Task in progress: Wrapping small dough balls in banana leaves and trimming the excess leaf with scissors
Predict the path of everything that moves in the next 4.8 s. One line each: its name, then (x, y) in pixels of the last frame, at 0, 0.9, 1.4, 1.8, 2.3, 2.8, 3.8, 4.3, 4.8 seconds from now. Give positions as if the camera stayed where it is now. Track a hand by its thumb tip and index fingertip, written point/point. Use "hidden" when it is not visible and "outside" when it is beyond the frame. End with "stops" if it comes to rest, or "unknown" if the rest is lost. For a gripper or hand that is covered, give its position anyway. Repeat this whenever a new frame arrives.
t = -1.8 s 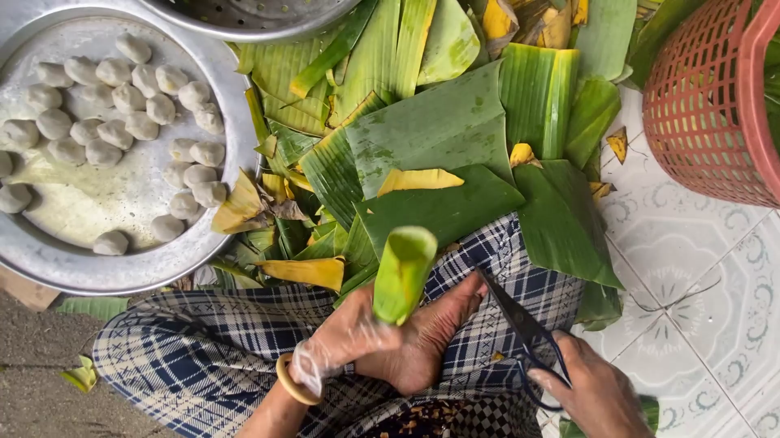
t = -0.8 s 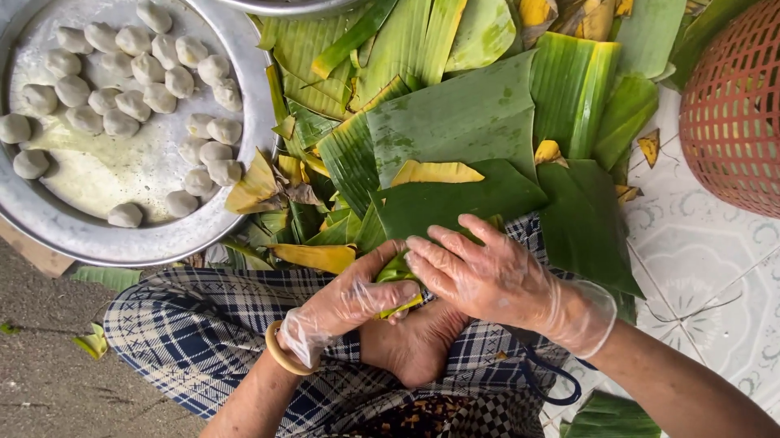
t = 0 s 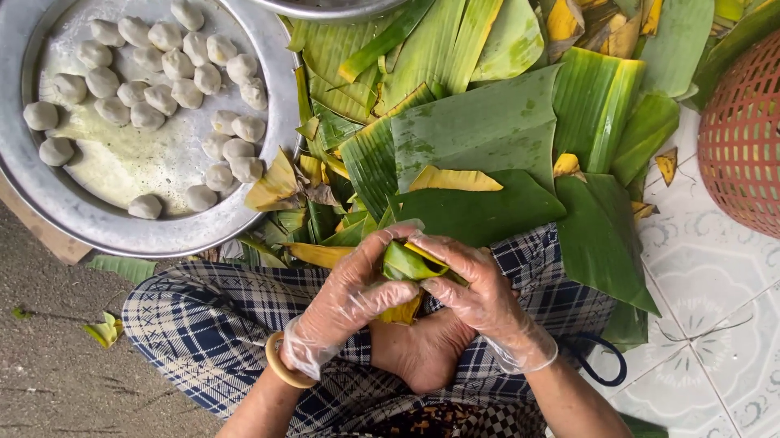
folded green banana leaf parcel: (408, 262) (383, 238) (358, 232) (403, 259) (446, 297) (437, 260) outside outside hidden
dark-handled scissors: (573, 347) (573, 347) (541, 340) (488, 341) (491, 350) (537, 345) hidden hidden (529, 353)
small green leaf offcut: hidden (418, 219) (381, 209) (423, 232) (463, 267) (423, 214) stops
left hand: (425, 298)/(417, 226) (396, 264)/(376, 225) (351, 253)/(347, 218) (413, 286)/(394, 240) (439, 320)/(440, 283) (450, 288)/(442, 239) (228, 123)/(144, 70) (214, 116)/(172, 82) (221, 108)/(217, 88)
right hand: (424, 285)/(413, 241) (464, 291)/(491, 231) (560, 388)/(584, 355) (480, 394)/(484, 350) (481, 395)/(486, 348) (568, 372)/(578, 343) outside outside outside

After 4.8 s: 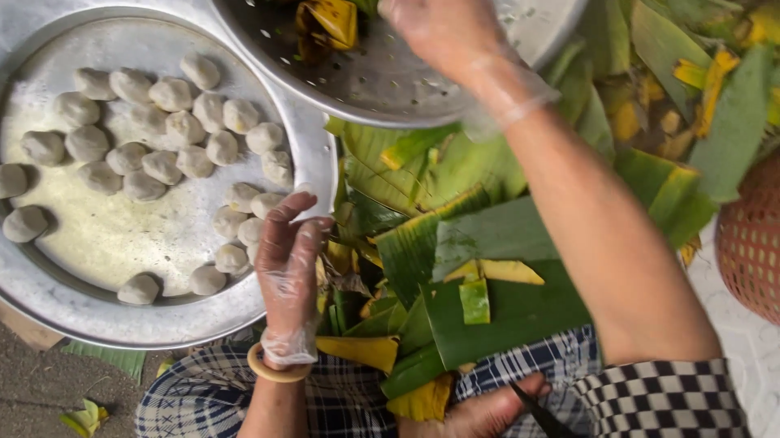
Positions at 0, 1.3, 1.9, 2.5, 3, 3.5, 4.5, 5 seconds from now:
dark green banana leaf sheet: (487, 237) (550, 362) (514, 339) (336, 269) (369, 275) (374, 279) (302, 327) (44, 396)
left hand: (319, 230)/(305, 196) (515, 313)/(509, 297) (478, 300)/(469, 290) (326, 279)/(311, 269) (345, 291)/(336, 278) (327, 293)/(306, 279) (277, 354)/(281, 319) (24, 403)/(3, 399)
right hand: (391, 0)/(405, 14) (607, 321)/(617, 324) (564, 289)/(549, 269) (606, 254)/(617, 227) (406, 276)/(400, 287) (405, 284)/(410, 268) (293, 328)/(280, 286) (136, 228)/(88, 201)

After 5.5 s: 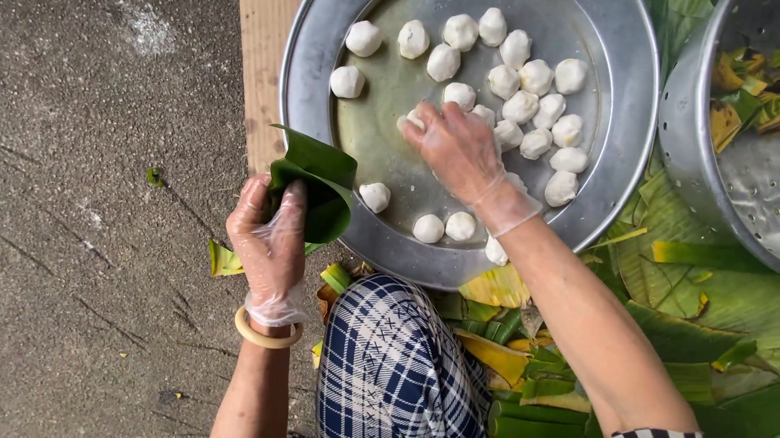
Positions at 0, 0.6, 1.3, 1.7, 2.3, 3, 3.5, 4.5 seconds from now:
dark green banana leaf sheet: (312, 189) (323, 183) (373, 161) (448, 221) (496, 316) (540, 328) (548, 358) outside
white dough ball: (413, 123) (413, 157) (421, 181) (443, 236) hidden hidden hidden hidden
left hand: (308, 182)/(296, 171) (311, 177)/(308, 162) (349, 158)/(358, 141) (420, 223)/(433, 208) (481, 367)/(478, 295) (536, 357)/(535, 296) (528, 371)/(542, 334) outside/(676, 427)
right hand: (423, 122)/(414, 123) (432, 171)/(409, 126) (415, 197)/(414, 180) (456, 284)/(516, 179) (524, 339)/(543, 326) (521, 385)/(540, 356) (536, 406)/(550, 376) outside

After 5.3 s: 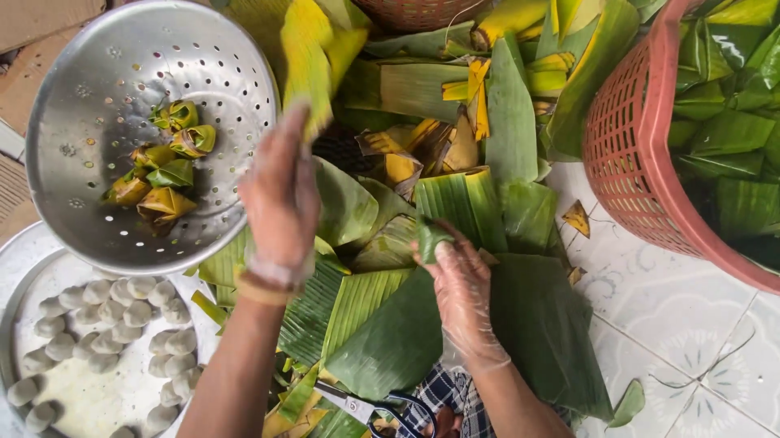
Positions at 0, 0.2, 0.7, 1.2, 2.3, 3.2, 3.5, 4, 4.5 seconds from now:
dark green banana leaf sheet: (431, 240) (468, 228) (465, 231) (471, 230) hidden (444, 224) (448, 232) (461, 227) (469, 230)
broad yellow-green banana leaf piece: (311, 61) (353, 182) (368, 253) (383, 257) stops
perforated metal colander: (152, 136) (152, 136) (152, 136) (140, 104) (135, 133) stops
narrow green and yellow banana leaf piece: hidden hidden hidden hidden hidden (379, 45) (425, 124) (381, 221) (247, 236)
pale green ribbed banana leaf sheet: hidden hidden hidden hidden (232, 214) (201, 209) stops
left hand: (311, 154)/(312, 110) (361, 284)/(377, 257) (298, 314)/(298, 303) (128, 194)/(147, 207) (346, 263)/(344, 238) (351, 37)/(347, 31) (291, 141)/(294, 118) (322, 233)/(308, 235) (181, 267)/(202, 257)
right hand: (441, 251)/(438, 222) (476, 240)/(476, 215) (473, 241)/(469, 223) (465, 237)/(470, 226) (463, 230)/(470, 222) (452, 233)/(448, 214) (456, 243)/(456, 229) (472, 230)/(476, 223) (477, 229)/(481, 225)

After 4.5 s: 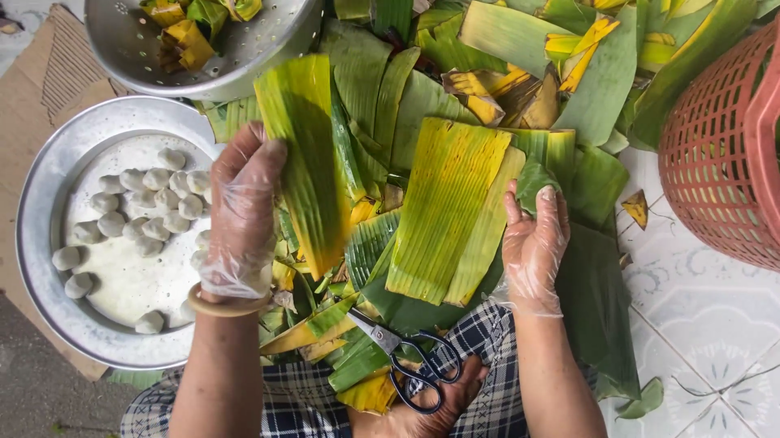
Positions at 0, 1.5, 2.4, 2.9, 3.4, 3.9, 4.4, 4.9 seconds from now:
dark green banana leaf sheet: (536, 186) (533, 183) (375, 208) (285, 215) hidden hidden hidden hidden
narrow green and yellow banana leaf piece: (305, 158) (325, 153) (407, 178) stops
pale green ribbed banana leaf sheet: (238, 122) (238, 122) (323, 176) (288, 187) (264, 211) (262, 227) (256, 229) (249, 215)
left hand: (280, 144)/(290, 146) (278, 148)/(282, 144) (280, 189)/(271, 176) (264, 232)/(268, 238) (287, 229)/(282, 218) (281, 224)/(282, 217) (282, 224)/(286, 222) (255, 211)/(269, 213)
right hand: (547, 186)/(551, 183) (548, 187)/(551, 183) (376, 206)/(382, 200) (282, 221)/(293, 196) (281, 213)/(283, 206) (292, 233)/(286, 217) (298, 253)/(296, 234) (292, 244)/(287, 221)

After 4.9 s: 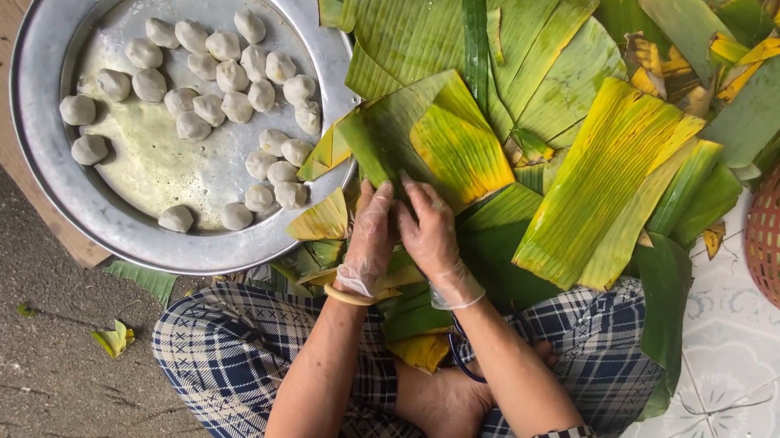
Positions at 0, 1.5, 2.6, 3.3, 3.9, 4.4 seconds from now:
pale green ribbed banana leaf sheet: (375, 164) (354, 231) (348, 226) (373, 246) (409, 226) (399, 246)
left hand: (400, 165)/(378, 162) (367, 227)/(357, 194) (362, 207)/(369, 202) (366, 209)/(368, 171) (404, 259)/(382, 208) (416, 277)/(400, 260)
right hand: (394, 205)/(397, 178) (400, 259)/(395, 231) (401, 265)/(405, 242) (395, 274)/(395, 237) (428, 271)/(428, 234) (409, 256)/(407, 246)

